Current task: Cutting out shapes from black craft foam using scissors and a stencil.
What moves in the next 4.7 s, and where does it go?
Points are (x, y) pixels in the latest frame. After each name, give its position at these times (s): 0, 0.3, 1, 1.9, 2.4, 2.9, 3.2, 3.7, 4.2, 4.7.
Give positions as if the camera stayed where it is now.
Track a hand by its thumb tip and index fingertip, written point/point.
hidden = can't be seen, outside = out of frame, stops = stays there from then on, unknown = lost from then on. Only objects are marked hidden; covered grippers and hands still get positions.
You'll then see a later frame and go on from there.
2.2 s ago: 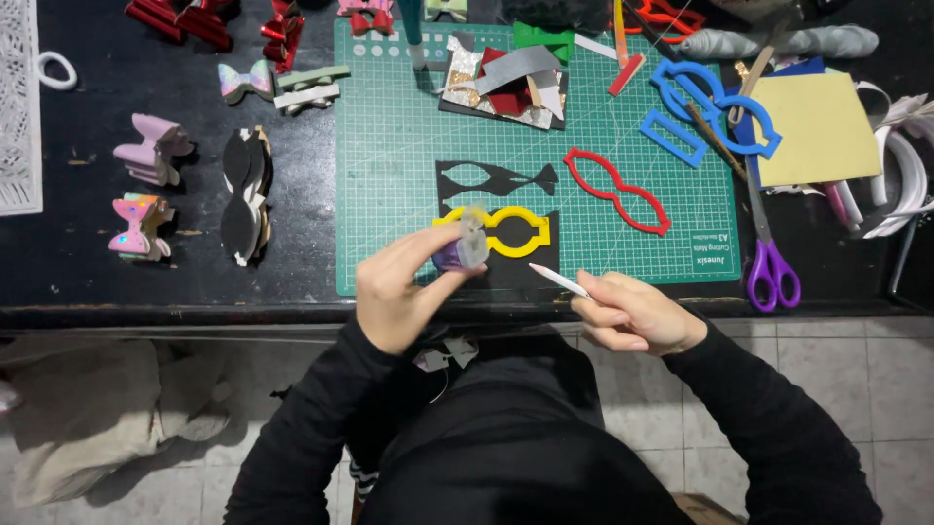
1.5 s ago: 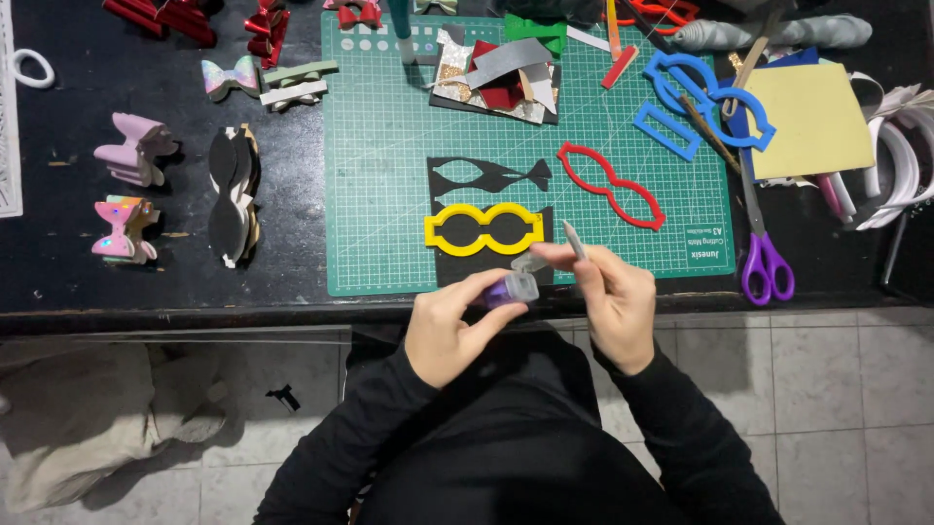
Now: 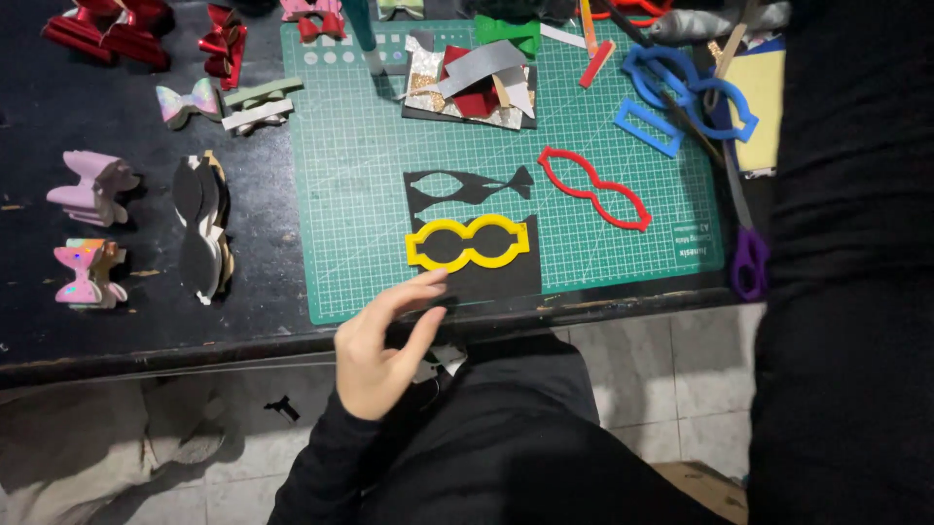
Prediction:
white pencil: hidden hidden (666, 36) (579, 213) (477, 238) (474, 257) stops
left hand: (442, 315)/(432, 288) (381, 308)/(373, 288) (423, 273)/(405, 231) (468, 290)/(455, 241) stops

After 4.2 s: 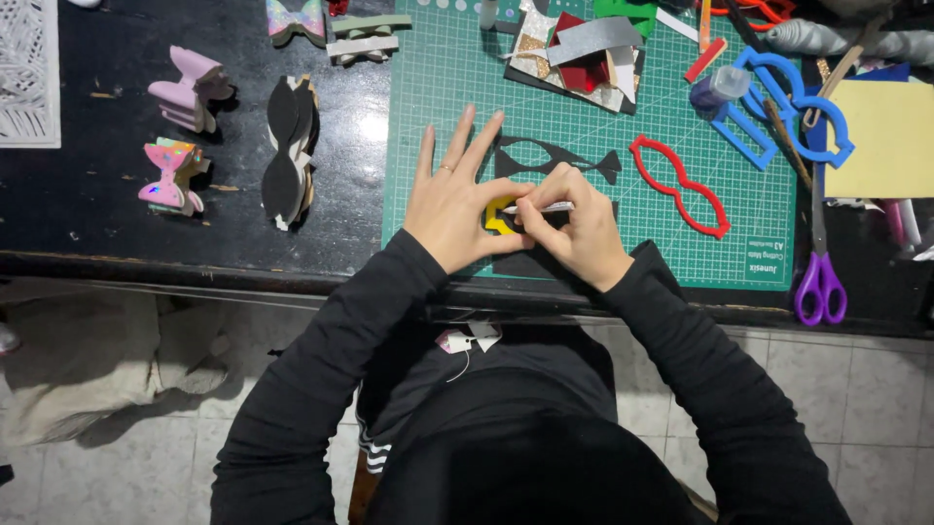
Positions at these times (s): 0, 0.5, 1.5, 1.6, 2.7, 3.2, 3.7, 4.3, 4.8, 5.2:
white pencil: (537, 209) (540, 211) (578, 189) (581, 189) (573, 189) (540, 201) (548, 199) (560, 204) (576, 222) (589, 220)
right hand: (520, 206)/(543, 204) (522, 206)/(546, 204) (559, 196)/(580, 184) (560, 196)/(581, 184) (554, 198)/(574, 185) (522, 202)/(542, 190) (535, 202)/(559, 190) (539, 200)/(558, 199) (556, 215)/(578, 212) (570, 211)/(594, 211)

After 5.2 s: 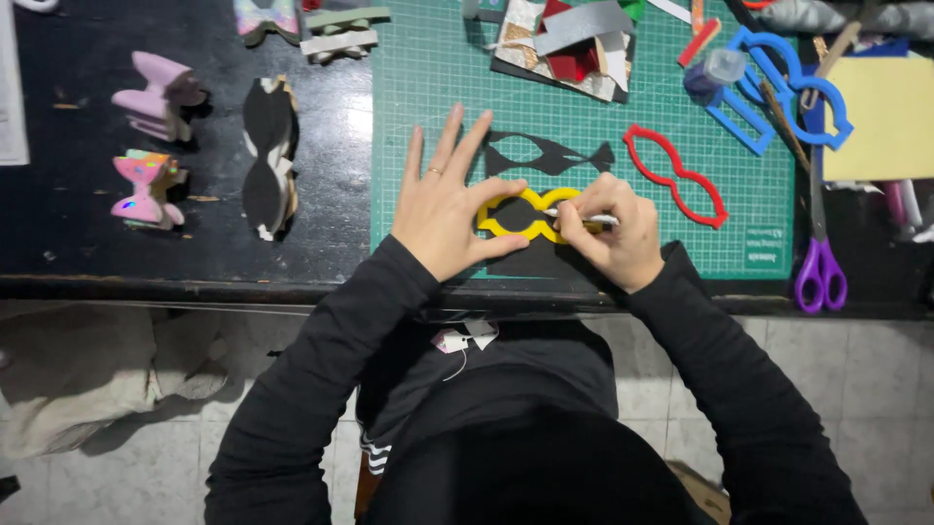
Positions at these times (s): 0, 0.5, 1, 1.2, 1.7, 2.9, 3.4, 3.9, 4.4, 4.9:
white pencil: (581, 217) (574, 215) (575, 196) (588, 206) (575, 209) (596, 213) (595, 201) (584, 212) (619, 224) (622, 210)
left hand: (522, 243)/(516, 192) (519, 244)/(515, 191) (517, 244)/(515, 191) (518, 244)/(513, 189) (519, 243)/(515, 187) (548, 246)/(553, 189) stops
right hand: (562, 209)/(586, 208) (556, 209)/(581, 205) (553, 191)/(577, 185) (570, 201)/(598, 194) (556, 205)/(583, 200) (561, 242)/(570, 194) (579, 203)/(598, 194) (560, 207)/(589, 205) (593, 216)/(615, 215) (591, 206)/(617, 203)

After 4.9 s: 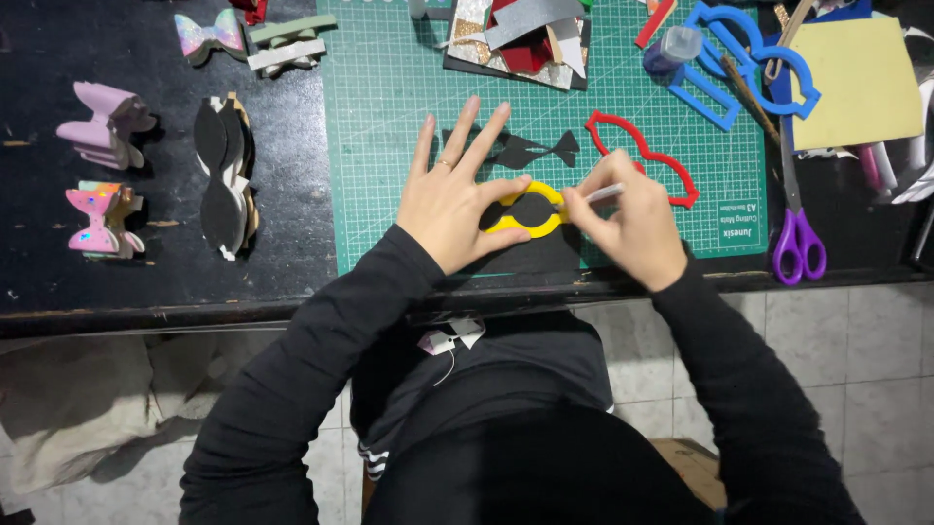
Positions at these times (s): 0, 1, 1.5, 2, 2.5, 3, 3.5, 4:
white pencil: (594, 197) (567, 191) (584, 175) (615, 177) (714, 145) (656, 210) (614, 218) (613, 220)
yellow bow stencil: (505, 211) (505, 211) (505, 211) (505, 211) (588, 169) (550, 243) (513, 248) (513, 250)
left hand: (526, 240)/(524, 189) (527, 240)/(524, 189) (525, 243)/(525, 190) (521, 271)/(506, 162) (491, 285)/(440, 185) (497, 279)/(450, 177) (495, 288)/(466, 209) (493, 286)/(472, 214)
right hand: (563, 195)/(589, 190) (544, 208)/(570, 193) (560, 193)/(578, 179) (574, 224)/(574, 187) (641, 201)/(662, 165) (606, 263)/(617, 225) (567, 265)/(576, 226) (566, 267)/(573, 226)

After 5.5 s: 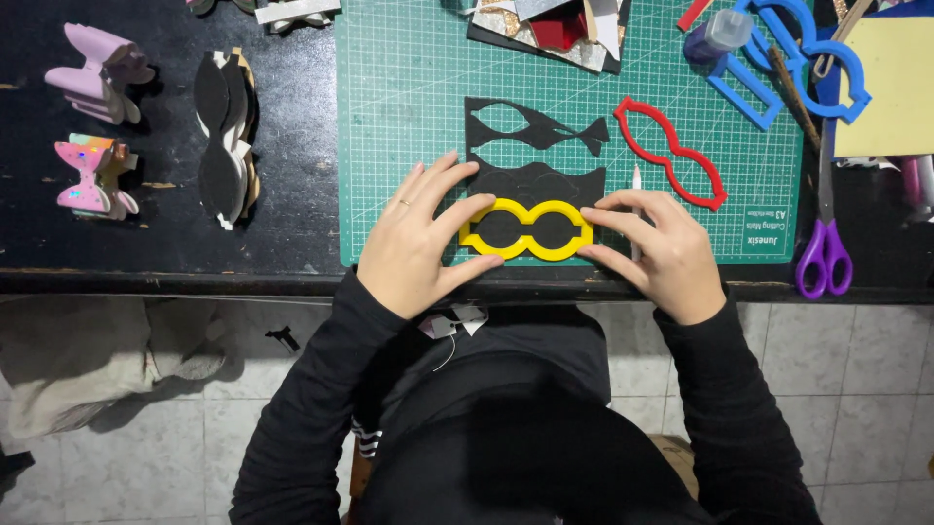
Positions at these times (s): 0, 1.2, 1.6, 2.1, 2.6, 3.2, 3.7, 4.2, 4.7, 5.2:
white pencil: (636, 209) (636, 213) (635, 211) (637, 211) (690, 214) (521, 236) (518, 240) (518, 236) (524, 235) (551, 214)
right hand: (584, 253)/(589, 211) (583, 255)/(589, 213) (585, 254)/(590, 213) (584, 253)/(590, 212) (659, 209)/(639, 201) (495, 232)/(518, 226) (491, 234)/(510, 230) (491, 236)/(511, 229) (499, 235)/(524, 227) (525, 226)/(551, 209)

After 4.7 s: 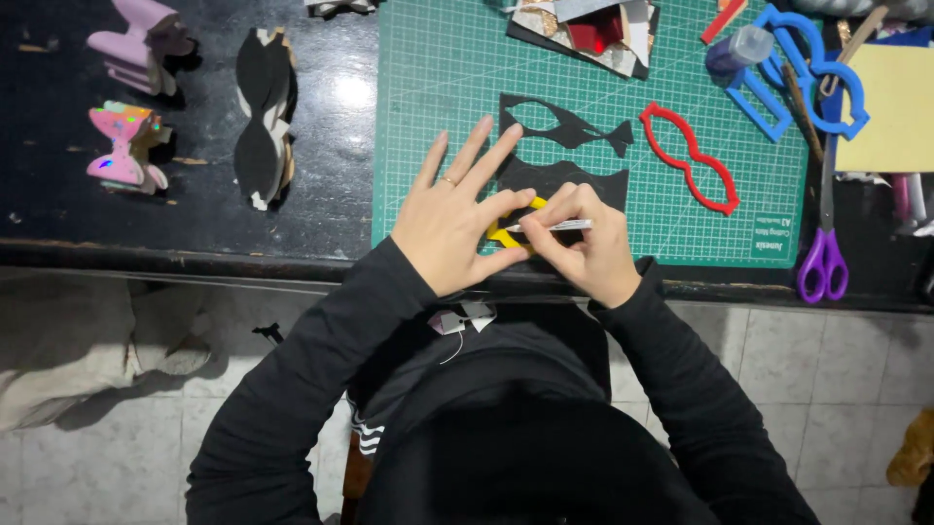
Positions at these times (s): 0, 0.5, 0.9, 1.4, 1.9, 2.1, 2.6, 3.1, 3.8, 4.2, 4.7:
white pencil: (550, 226) (576, 208) (580, 202) (591, 200) (564, 205) (555, 208) (548, 223) (580, 236) (592, 222) (624, 220) (619, 225)
left hand: (526, 255)/(525, 200) (523, 256)/(522, 201) (521, 257)/(522, 202) (523, 254)/(522, 200) (520, 254)/(524, 200) (523, 256)/(525, 198) (526, 258)/(522, 205) (526, 257)/(519, 203) (527, 254)/(522, 197) (529, 253)/(527, 195) (568, 252)/(577, 197)
right hand: (526, 225)/(551, 218) (551, 218)/(576, 203) (558, 211)/(581, 198) (566, 210)/(590, 198) (541, 203)/(569, 198) (532, 207)/(560, 203) (523, 220)/(544, 214) (555, 223)/(579, 225) (574, 210)/(602, 214) (586, 240)/(595, 200) (587, 239)/(591, 201)

